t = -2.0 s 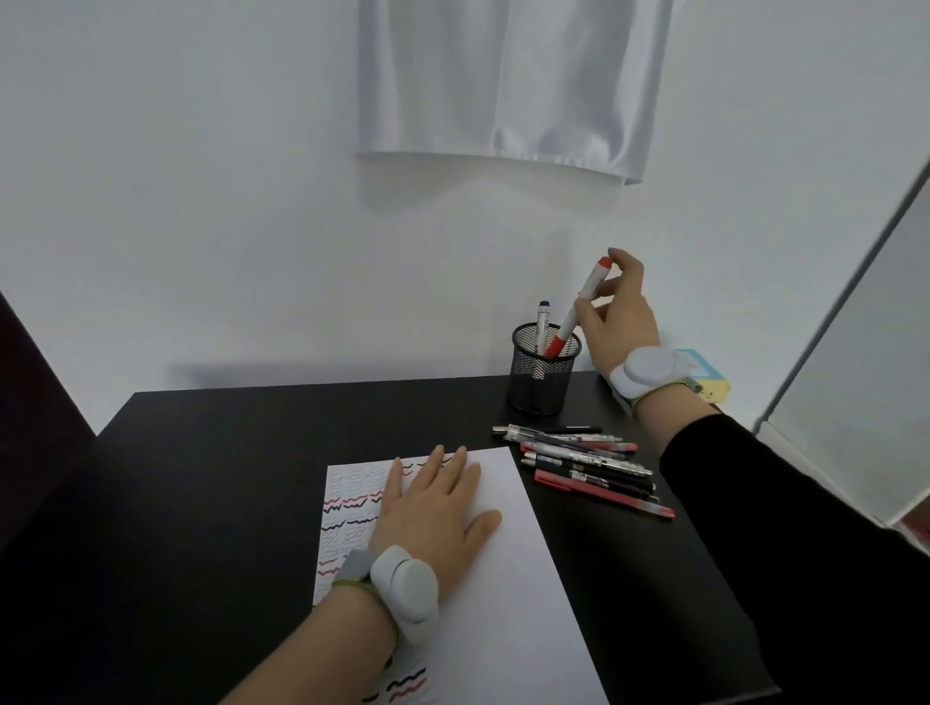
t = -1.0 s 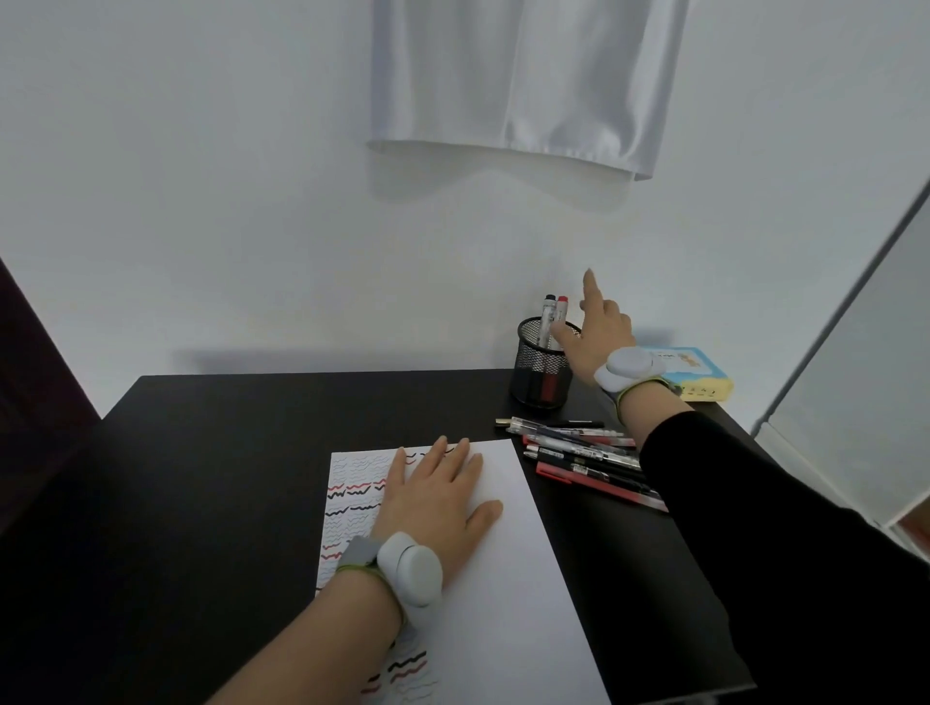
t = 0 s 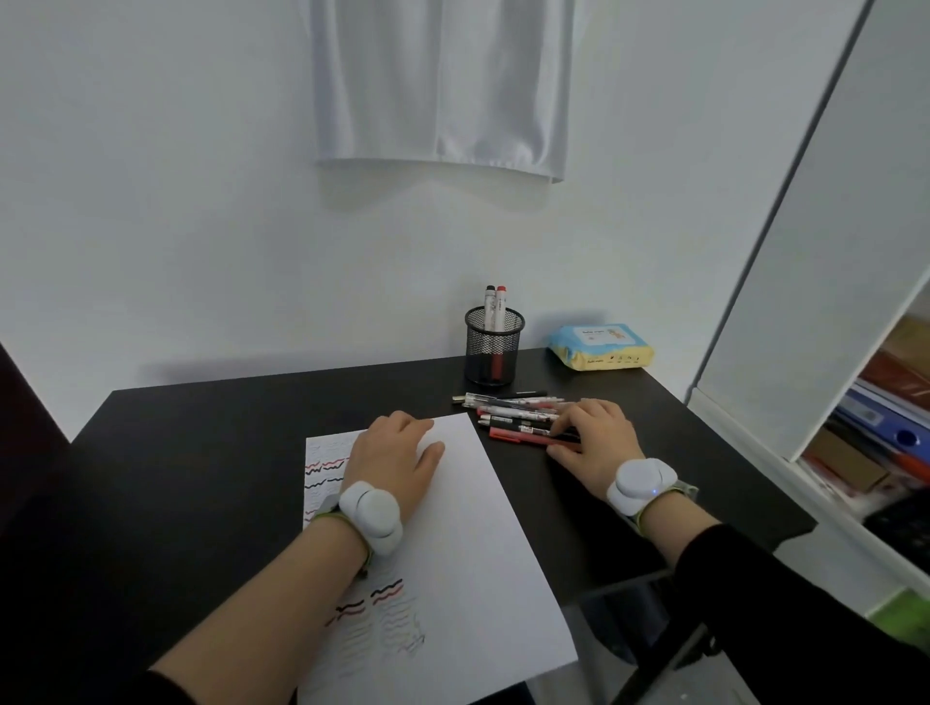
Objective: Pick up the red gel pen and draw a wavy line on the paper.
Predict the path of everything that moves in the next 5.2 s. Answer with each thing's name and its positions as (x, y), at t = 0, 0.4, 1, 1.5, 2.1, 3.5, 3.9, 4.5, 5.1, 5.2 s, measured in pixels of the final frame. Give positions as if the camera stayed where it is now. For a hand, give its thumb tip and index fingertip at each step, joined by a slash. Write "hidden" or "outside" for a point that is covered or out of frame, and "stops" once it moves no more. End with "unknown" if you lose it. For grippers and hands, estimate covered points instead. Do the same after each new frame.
red gel pen: (538, 439) (534, 438) (471, 439) (460, 413) (514, 375) (408, 414) (402, 416) (410, 416) (424, 409) (424, 409)
red gel pen cap: (504, 435) (500, 431) (427, 441) (425, 437) (385, 449) (346, 433) stops
left hand: (438, 436)/(430, 415) (434, 441)/(435, 417) (427, 441)/(429, 422) (420, 444)/(416, 456) (383, 447)/(372, 469) (348, 423)/(331, 436) stops
right hand: (549, 445)/(555, 430) (548, 440)/(554, 440) (483, 429)/(490, 432) (454, 397)/(449, 415) (509, 367)/(514, 375) (388, 423)/(392, 427) (381, 422)/(387, 426) (393, 425)/(398, 427) (411, 419)/(411, 421) (409, 419)/(409, 423)

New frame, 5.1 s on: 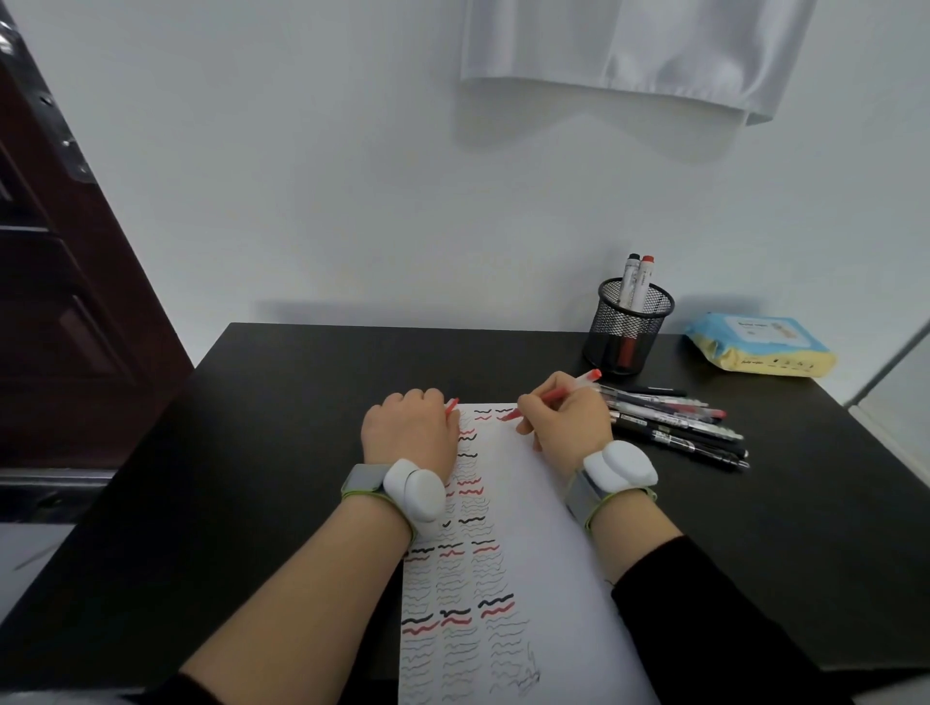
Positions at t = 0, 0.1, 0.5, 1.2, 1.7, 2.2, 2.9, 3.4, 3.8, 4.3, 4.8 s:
red gel pen: (551, 397) (550, 396) (551, 398) (578, 394) (575, 396) (585, 396) (595, 385) (578, 367) (560, 375) (547, 384) (540, 386)
red gel pen cap: (450, 404) (450, 404) (451, 404) (450, 405) (451, 405) (451, 406) (462, 394) (470, 409) (476, 411) (475, 415) (487, 400)
left hand: (458, 400)/(436, 409) (457, 399)/(436, 405) (457, 399)/(435, 404) (458, 399)/(436, 405) (459, 400)/(436, 408) (459, 398)/(437, 408) (472, 396)/(476, 398) (482, 415)/(494, 399) (484, 417)/(499, 417) (485, 417)/(499, 423) (471, 405)/(479, 409)
right hand: (527, 402)/(528, 405) (525, 402)/(525, 407) (526, 404)/(529, 407) (553, 397)/(554, 404) (551, 400)/(552, 406) (562, 395)/(566, 404) (567, 374)/(565, 379) (577, 336)/(557, 364) (557, 342)/(543, 372) (550, 348)/(538, 376) (541, 355)/(536, 381)

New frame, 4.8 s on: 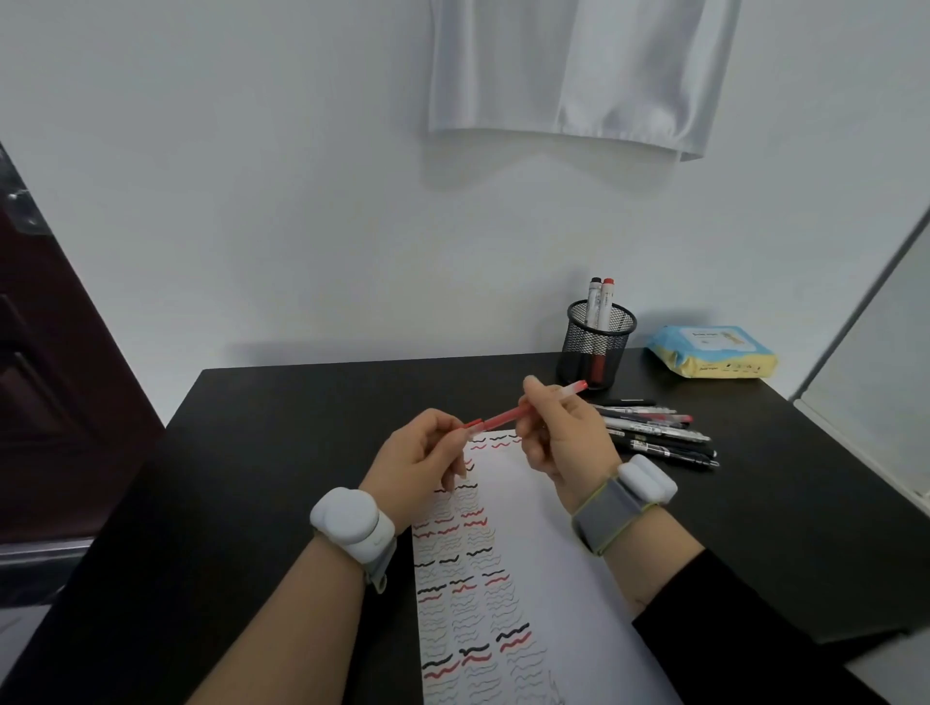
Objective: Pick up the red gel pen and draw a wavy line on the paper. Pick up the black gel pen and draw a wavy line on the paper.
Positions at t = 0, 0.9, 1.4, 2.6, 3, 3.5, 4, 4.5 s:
red gel pen: (527, 408) (592, 346) (643, 266) (609, 323) stops
red gel pen cap: (478, 426) (537, 349) (616, 296) (598, 365) stops
black retractable gel pen: (652, 449) (652, 449) (652, 449) (652, 449) (647, 446) (569, 434) (532, 429) (519, 406)
left hand: (463, 432)/(471, 436) (508, 449)/(486, 395) (526, 479)/(502, 420) (527, 479)/(500, 419) (519, 476)/(495, 419) (499, 453)/(483, 388) (483, 447)/(484, 433) (486, 439)/(485, 428)
right hand: (525, 379)/(523, 404) (594, 342)/(592, 336) (644, 258)/(638, 265) (628, 419)/(639, 414) (632, 446)/(642, 441) (551, 433)/(559, 430) (530, 403)/(552, 391) (540, 370)/(552, 358)

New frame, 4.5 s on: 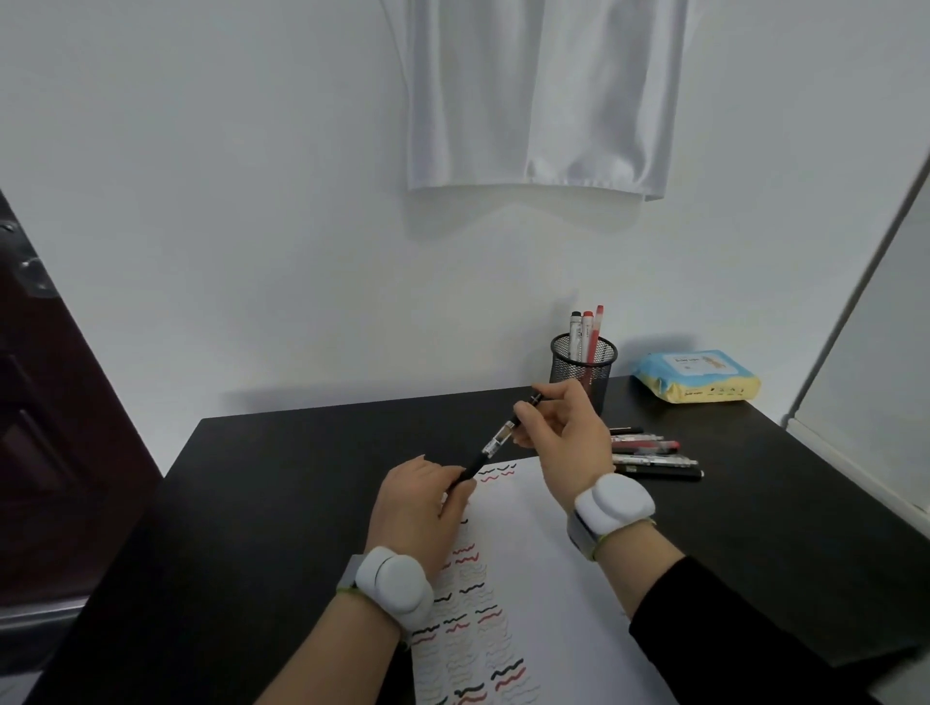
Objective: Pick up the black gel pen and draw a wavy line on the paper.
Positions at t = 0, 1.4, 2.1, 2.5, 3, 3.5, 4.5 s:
black retractable gel pen: (497, 442) (497, 445) (500, 451) (499, 452) (510, 448) (517, 447) (539, 444)
left hand: (474, 475)/(473, 464) (444, 491)/(433, 451) (452, 494)/(434, 453) stops
right hand: (522, 404)/(533, 393) (482, 456)/(490, 462) (482, 463)/(487, 469) (482, 464)/(487, 471) (494, 462)/(497, 467) (500, 461)/(503, 467) (523, 452)/(524, 460)

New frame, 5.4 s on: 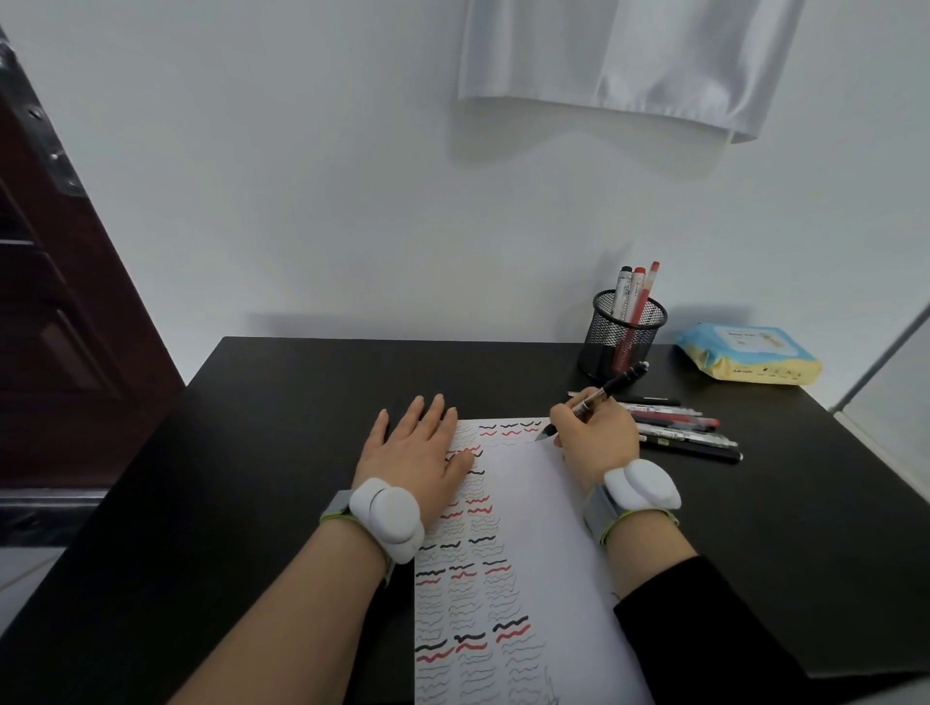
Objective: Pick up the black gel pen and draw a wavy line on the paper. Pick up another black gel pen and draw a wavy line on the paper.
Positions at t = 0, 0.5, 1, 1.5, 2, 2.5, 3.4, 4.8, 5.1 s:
black retractable gel pen: (591, 403) (610, 399) (613, 398) (659, 382) (696, 347) (668, 327) (667, 294) (640, 318) (640, 318)
left hand: (468, 443)/(454, 398) (469, 444)/(455, 399) (481, 441)/(483, 395) (562, 451)/(553, 404) (589, 440)/(564, 396) (592, 442)/(566, 396) (593, 442)/(567, 396) (589, 428)/(577, 391) (585, 420)/(589, 393)
right hand: (561, 410)/(563, 419) (569, 394)/(568, 407) (590, 380)/(574, 407) (637, 372)/(622, 345) (756, 295)/(715, 341) (679, 296)/(659, 281) (671, 279)/(695, 232) (655, 441)/(655, 433) (651, 435)/(652, 430)

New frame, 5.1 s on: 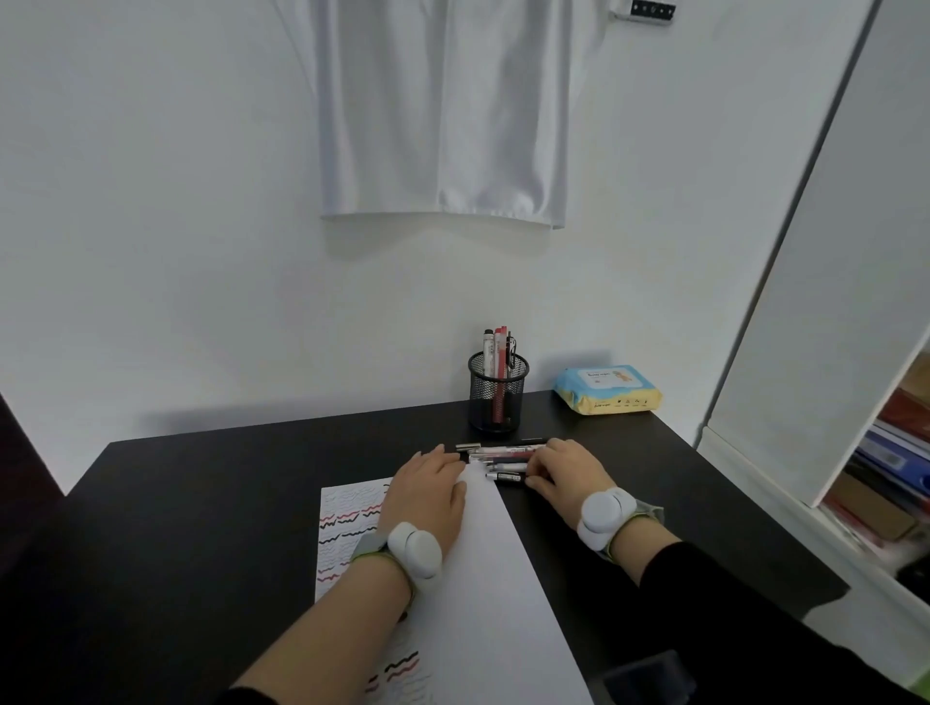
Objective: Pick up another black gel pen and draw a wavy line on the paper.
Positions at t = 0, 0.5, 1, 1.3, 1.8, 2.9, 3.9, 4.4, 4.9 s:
black capped gel pen: (525, 478) (481, 467) (443, 464) (417, 489) (413, 477) (356, 430) (296, 483) (286, 489) (274, 495)
black pen cap with white clip: (503, 477) (466, 467) (438, 465) (435, 472) (382, 476) (354, 456) (346, 464) stops
left hand: (463, 469)/(467, 444) (469, 458)/(468, 445) (435, 465)/(435, 447) (434, 473)/(430, 464) (373, 478)/(367, 495) (351, 451)/(356, 431) (369, 509)/(359, 472) (371, 511)/(367, 475) (373, 510)/(369, 474)
right hand: (524, 473)/(527, 468) (492, 458)/(514, 460) (481, 426)/(478, 429) (467, 428)/(466, 450) (509, 411)/(509, 423) (433, 464)/(431, 467) (420, 462)/(416, 460) (407, 482)/(406, 481) (407, 478)/(407, 481)

